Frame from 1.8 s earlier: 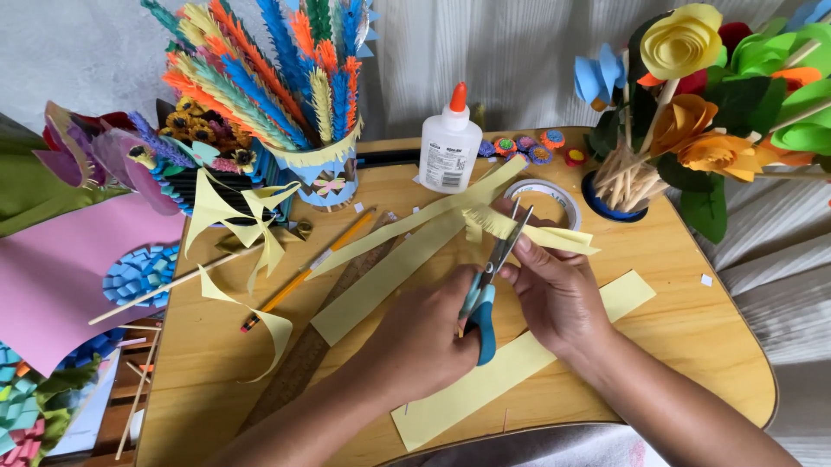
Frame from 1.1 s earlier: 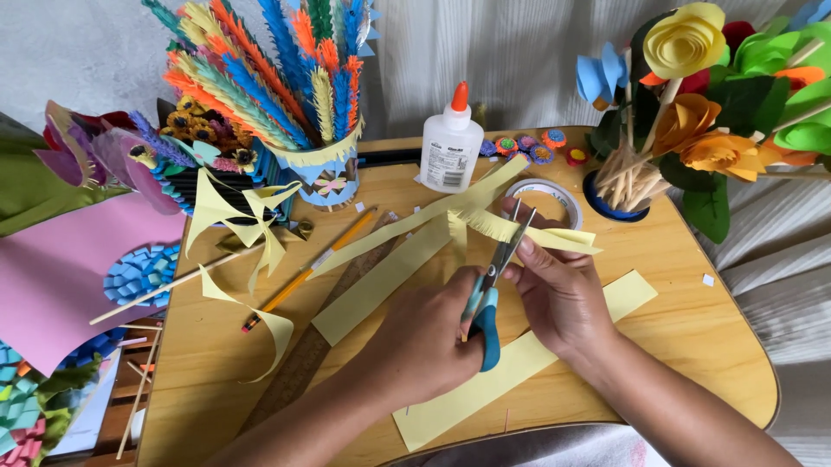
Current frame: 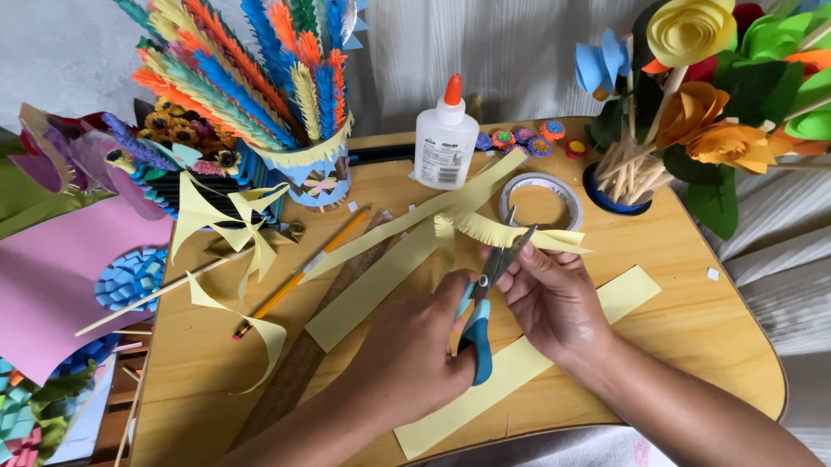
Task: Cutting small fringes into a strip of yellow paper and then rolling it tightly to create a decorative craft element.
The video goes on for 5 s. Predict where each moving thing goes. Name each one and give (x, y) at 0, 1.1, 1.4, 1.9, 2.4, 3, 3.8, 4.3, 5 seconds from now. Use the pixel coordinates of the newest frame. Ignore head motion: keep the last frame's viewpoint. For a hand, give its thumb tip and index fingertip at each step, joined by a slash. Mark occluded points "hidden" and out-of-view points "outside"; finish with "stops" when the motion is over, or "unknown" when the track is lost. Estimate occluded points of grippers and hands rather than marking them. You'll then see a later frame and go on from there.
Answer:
right hand: (522, 250)/(510, 249) (514, 258)/(500, 252) (513, 258)/(499, 252) (514, 257)/(502, 253) (520, 251)/(513, 235) (513, 256)/(502, 234) (528, 259)/(521, 258) (524, 257)/(517, 249) (523, 256)/(514, 246)

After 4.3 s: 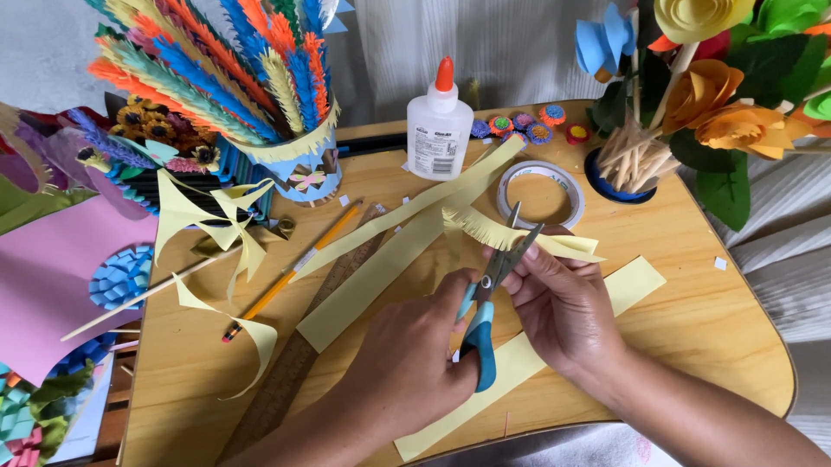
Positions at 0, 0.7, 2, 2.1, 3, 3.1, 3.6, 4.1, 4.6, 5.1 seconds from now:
left hand: (467, 344)/(479, 288) (465, 342)/(477, 294) (458, 346)/(479, 291) (465, 354)/(481, 283) (463, 345)/(476, 296) (461, 345)/(475, 301) (466, 345)/(479, 301) (462, 347)/(480, 302) (463, 344)/(477, 302) (463, 340)/(475, 307)
right hand: (528, 249)/(520, 242) (526, 248)/(516, 238) (529, 249)/(525, 236) (535, 242)/(530, 235) (520, 250)/(518, 232) (522, 250)/(522, 232) (523, 250)/(519, 230) (520, 250)/(519, 230) (518, 247)/(516, 222) (518, 244)/(510, 212)

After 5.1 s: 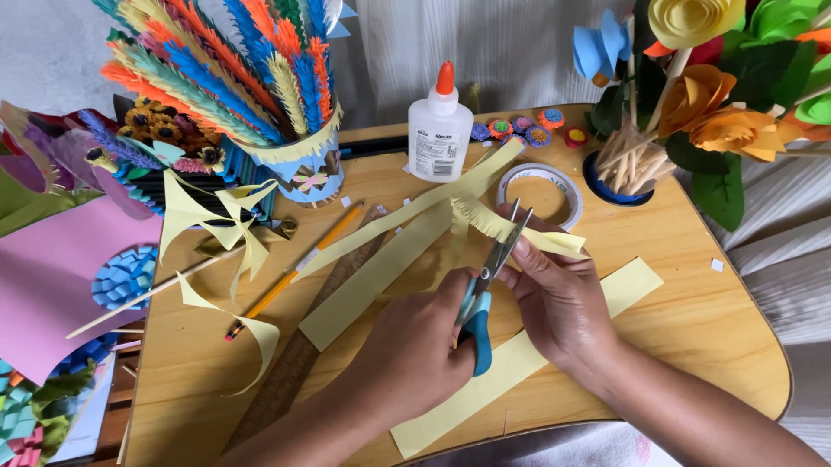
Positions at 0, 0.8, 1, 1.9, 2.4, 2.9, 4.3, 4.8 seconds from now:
left hand: (462, 338)/(474, 306) (468, 337)/(484, 296) (466, 335)/(484, 290) (470, 335)/(484, 298) (463, 333)/(481, 290) (462, 331)/(475, 288) (462, 337)/(481, 284) (463, 339)/(479, 295)
right hand: (516, 243)/(508, 213) (517, 245)/(505, 222) (519, 244)/(510, 230) (518, 244)/(503, 219) (519, 241)/(507, 213) (523, 241)/(510, 217) (515, 244)/(502, 211) (514, 245)/(504, 211)

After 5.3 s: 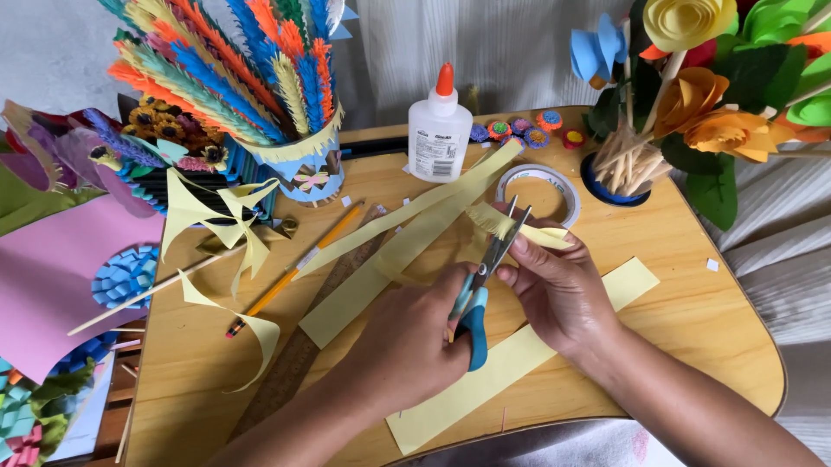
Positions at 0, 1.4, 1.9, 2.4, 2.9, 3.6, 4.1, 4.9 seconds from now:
right hand: (512, 243)/(502, 210) (516, 239)/(514, 203) (511, 242)/(511, 220) (511, 241)/(503, 207) (514, 237)/(511, 206) (516, 237)/(512, 206) (511, 243)/(505, 210) (512, 241)/(516, 227)

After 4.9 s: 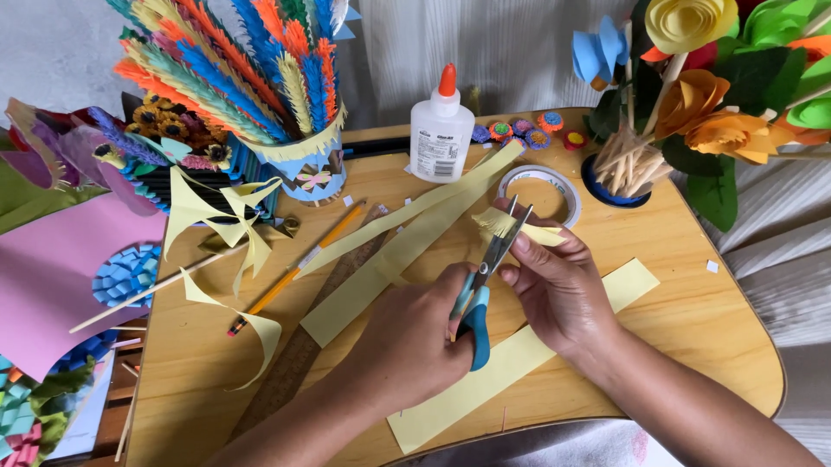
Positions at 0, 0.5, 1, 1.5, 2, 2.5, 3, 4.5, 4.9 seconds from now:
right hand: (515, 242)/(518, 228) (517, 239)/(513, 208) (518, 239)/(518, 214) (514, 242)/(514, 213) (513, 241)/(510, 217) (517, 238)/(516, 204) (514, 244)/(517, 218) (515, 244)/(529, 229) (515, 243)/(526, 227)

